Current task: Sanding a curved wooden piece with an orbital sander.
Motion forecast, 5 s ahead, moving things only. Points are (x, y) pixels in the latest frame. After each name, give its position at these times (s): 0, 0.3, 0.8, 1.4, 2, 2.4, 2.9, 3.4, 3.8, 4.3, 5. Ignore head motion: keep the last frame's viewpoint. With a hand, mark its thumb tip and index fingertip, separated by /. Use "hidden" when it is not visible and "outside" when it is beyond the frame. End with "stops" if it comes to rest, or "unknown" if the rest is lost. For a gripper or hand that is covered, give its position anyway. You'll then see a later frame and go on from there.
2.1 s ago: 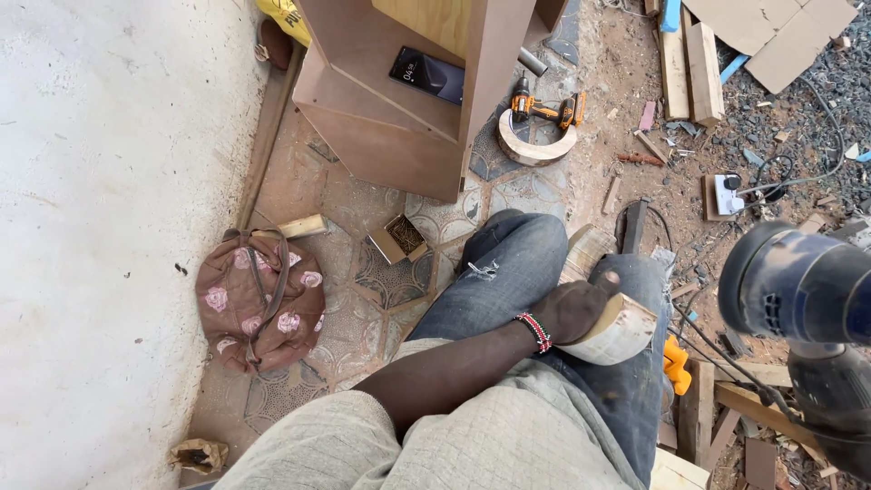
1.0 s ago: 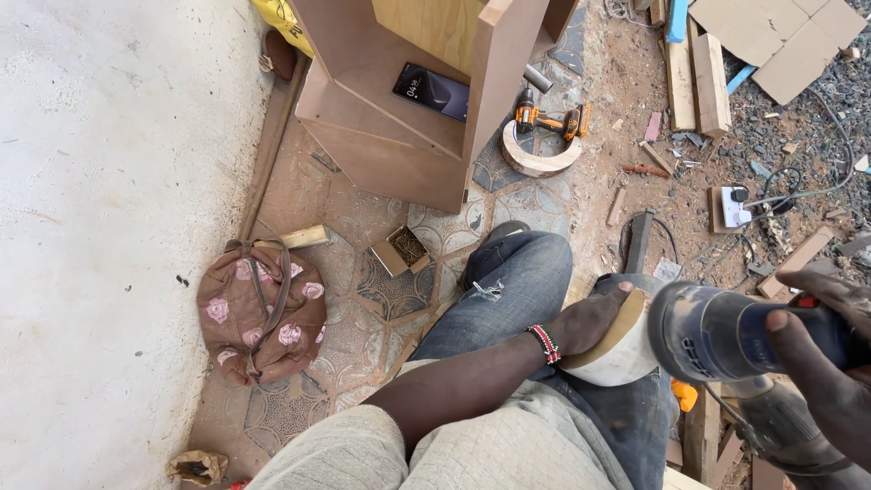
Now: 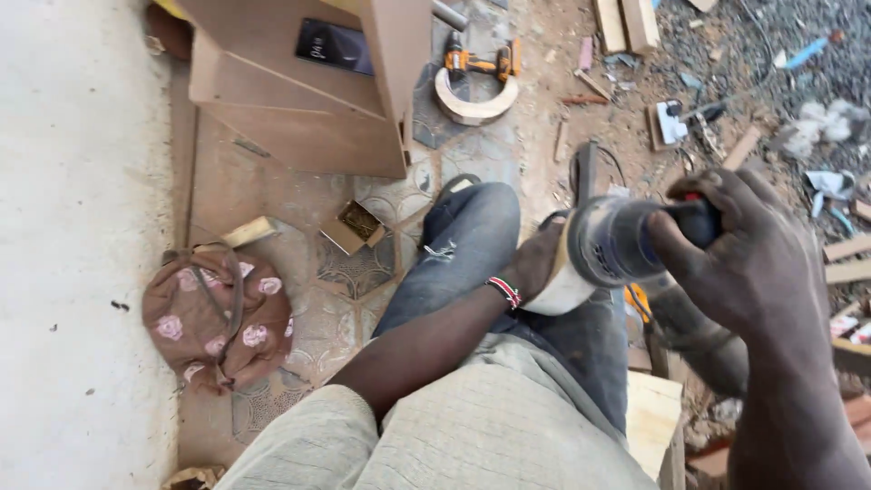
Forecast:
blue orbital sander: (633, 242) (639, 237) (631, 226) (612, 207) (609, 217) (611, 223) (607, 224) (604, 197) (616, 202) (608, 198) (611, 195)
curved wooden piece: (561, 280) (560, 272) (548, 272) (544, 270) (537, 275) (545, 283) (543, 285) (539, 265) (547, 271) stops
left hand: (564, 247)/(573, 221) (553, 215)/(564, 223) (552, 236)/(561, 220) (544, 231)/(553, 227) (531, 239)/(539, 211) (533, 232)/(541, 212) (552, 269)/(551, 245) (551, 295)/(558, 274) (543, 280)/(548, 266) (542, 255)/(546, 249) (534, 250)/(537, 245)
right hand: (655, 223)/(681, 198) (667, 206)/(691, 184) (665, 195)/(693, 170) (634, 158)/(672, 142) (608, 151)/(653, 170) (630, 157)/(646, 179) (626, 161)/(637, 177) (616, 134)/(636, 146) (633, 145)/(645, 146) (615, 150)/(619, 127) (616, 149)/(620, 134)

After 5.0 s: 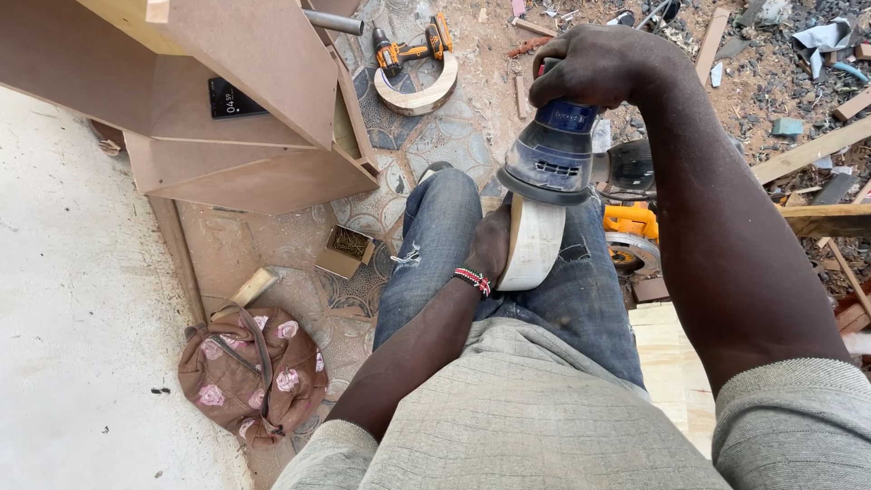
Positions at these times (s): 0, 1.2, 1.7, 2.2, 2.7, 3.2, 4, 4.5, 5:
blue orbital sander: (555, 147) (532, 179) (523, 183) (539, 170) (553, 150) (550, 139) hidden hidden (558, 126)
curved wooden piece: (535, 238) hidden hidden hidden hidden (537, 235) (548, 225) stops
right hand: (541, 101)/(543, 83) (533, 127)/(546, 115) (530, 132)/(543, 101) (541, 114)/(550, 99) (536, 98)/(543, 73) (532, 99)/(536, 90) unknown

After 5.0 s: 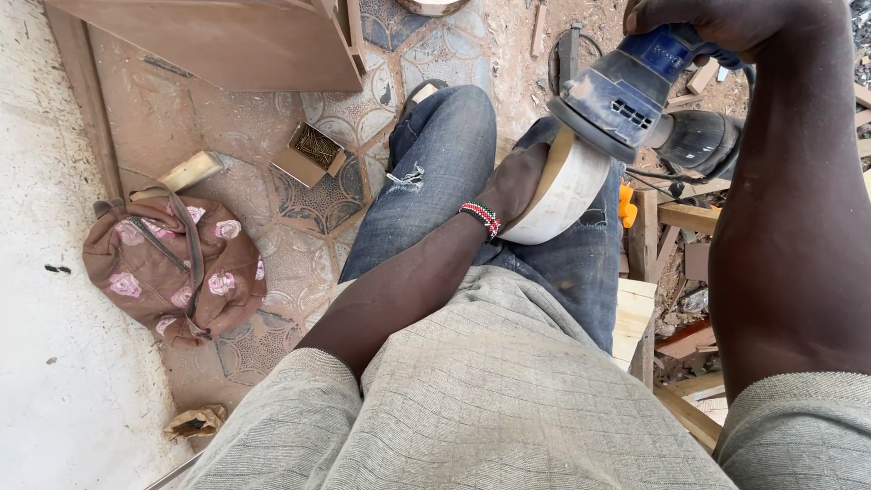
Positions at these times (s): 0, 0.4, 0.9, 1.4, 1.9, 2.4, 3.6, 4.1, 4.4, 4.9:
blue orbital sander: (633, 88) (632, 91) (624, 103) (617, 104) (605, 111) (584, 116) hidden hidden hidden (818, 211)
curved wooden piece: (566, 188) (567, 186) (557, 188) (552, 189) (547, 194) (544, 196) (549, 191) (545, 193) (533, 205) (571, 189)
left hand: (554, 143)/(552, 155) (545, 162)/(548, 158) (543, 158)/(545, 155) (563, 154)/(566, 148) (548, 153)/(553, 144) (536, 149)/(545, 147) (562, 173)/(555, 164) (538, 153)/(546, 181) (541, 150)/(524, 181) (545, 174)/(574, 158)
right hand: (684, 15)/(701, 15) (636, 23)/(652, 20) (645, 36)/(672, 19) (643, 26)/(671, 20) (634, 37)/(663, 25) (608, 38)/(643, 16) unknown

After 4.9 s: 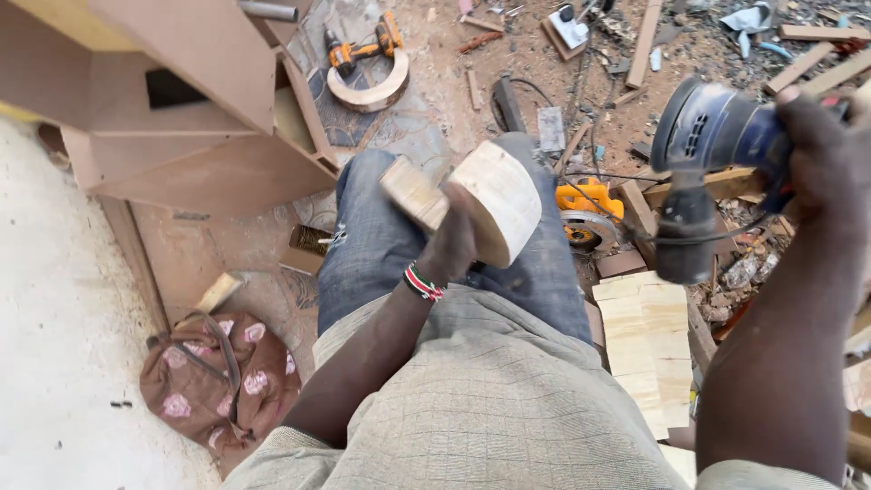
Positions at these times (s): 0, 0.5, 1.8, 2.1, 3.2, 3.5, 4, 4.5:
blue orbital sander: (725, 136) (679, 259) (708, 234) (648, 197) (598, 178) (599, 175) (603, 183) (592, 174)
curved wooden piece: (487, 200) (421, 217) (459, 260) (455, 261) (453, 259) (446, 261) (444, 266) (443, 269)
left hand: (446, 196)/(490, 174) (554, 220)/(523, 178) (537, 203)/(519, 150) (528, 203)/(504, 158) (517, 196)/(486, 166) (511, 201)/(482, 167) stops
right hand: (794, 98)/(815, 97) (733, 241)/(722, 251) (766, 228)/(770, 218) (699, 181)/(701, 176) (633, 149)/(633, 142) (631, 154)/(627, 140) (638, 154)/(637, 152) (634, 149)/(631, 144)

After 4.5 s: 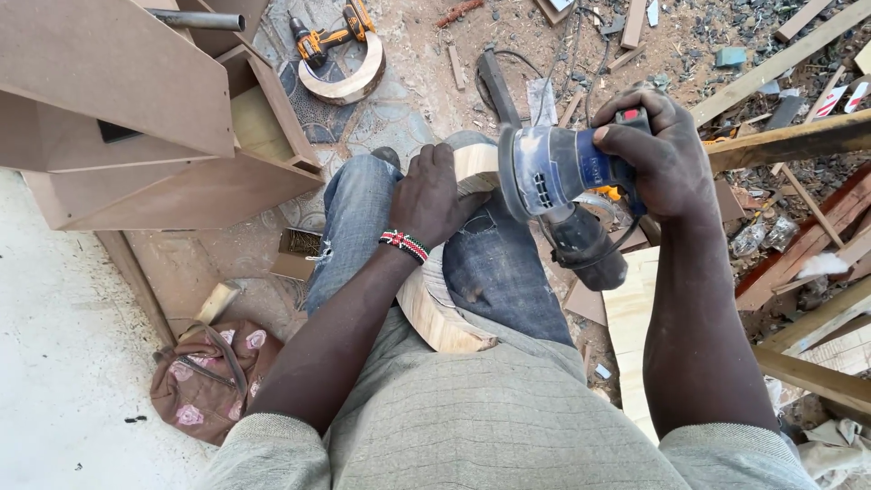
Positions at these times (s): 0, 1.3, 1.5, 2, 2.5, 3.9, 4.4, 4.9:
blue orbital sander: (561, 167) (564, 164) (553, 161) (554, 155) (572, 162) (576, 148) (573, 166) (562, 175)
curved wooden piece: (422, 272) (433, 268) (434, 268) (436, 271) (437, 272) (440, 282) (443, 282) (446, 275)
right hand: (603, 137)/(601, 130) (600, 160)/(606, 148) (594, 153)/(602, 140) (593, 147)/(603, 131) (615, 133)/(612, 124) (625, 111)/(607, 102) (628, 142)/(615, 131) (597, 169)/(603, 153)

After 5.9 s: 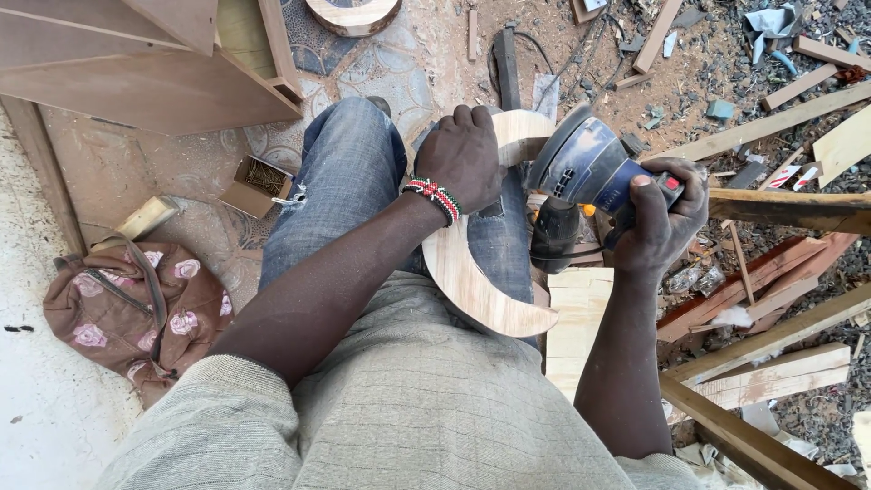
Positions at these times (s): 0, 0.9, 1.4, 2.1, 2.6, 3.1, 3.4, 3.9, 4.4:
blue orbital sander: (593, 169) (610, 141) (599, 174) (596, 173) (631, 230) (627, 262) (615, 273) (586, 299) (595, 300)
curved wooden piece: (446, 242) (444, 253) (449, 258) (443, 251) (421, 231) (397, 285) (386, 298) (370, 200) (416, 245)
left hand: (498, 164)/(473, 123) (482, 164)/(472, 125) (484, 164)/(476, 126) (497, 167)/(477, 130) (445, 178)/(427, 104) (360, 293)/(378, 204) (359, 233)/(374, 252) (314, 159)/(324, 95) (375, 330)/(408, 226)
right hand: (643, 187)/(646, 174) (672, 108)/(650, 97) (652, 150)/(641, 143) (654, 158)/(645, 149) (683, 222)/(679, 220) (676, 257)/(681, 258) (663, 263)/(665, 273) (627, 280)/(629, 281) (632, 282)/(642, 286)

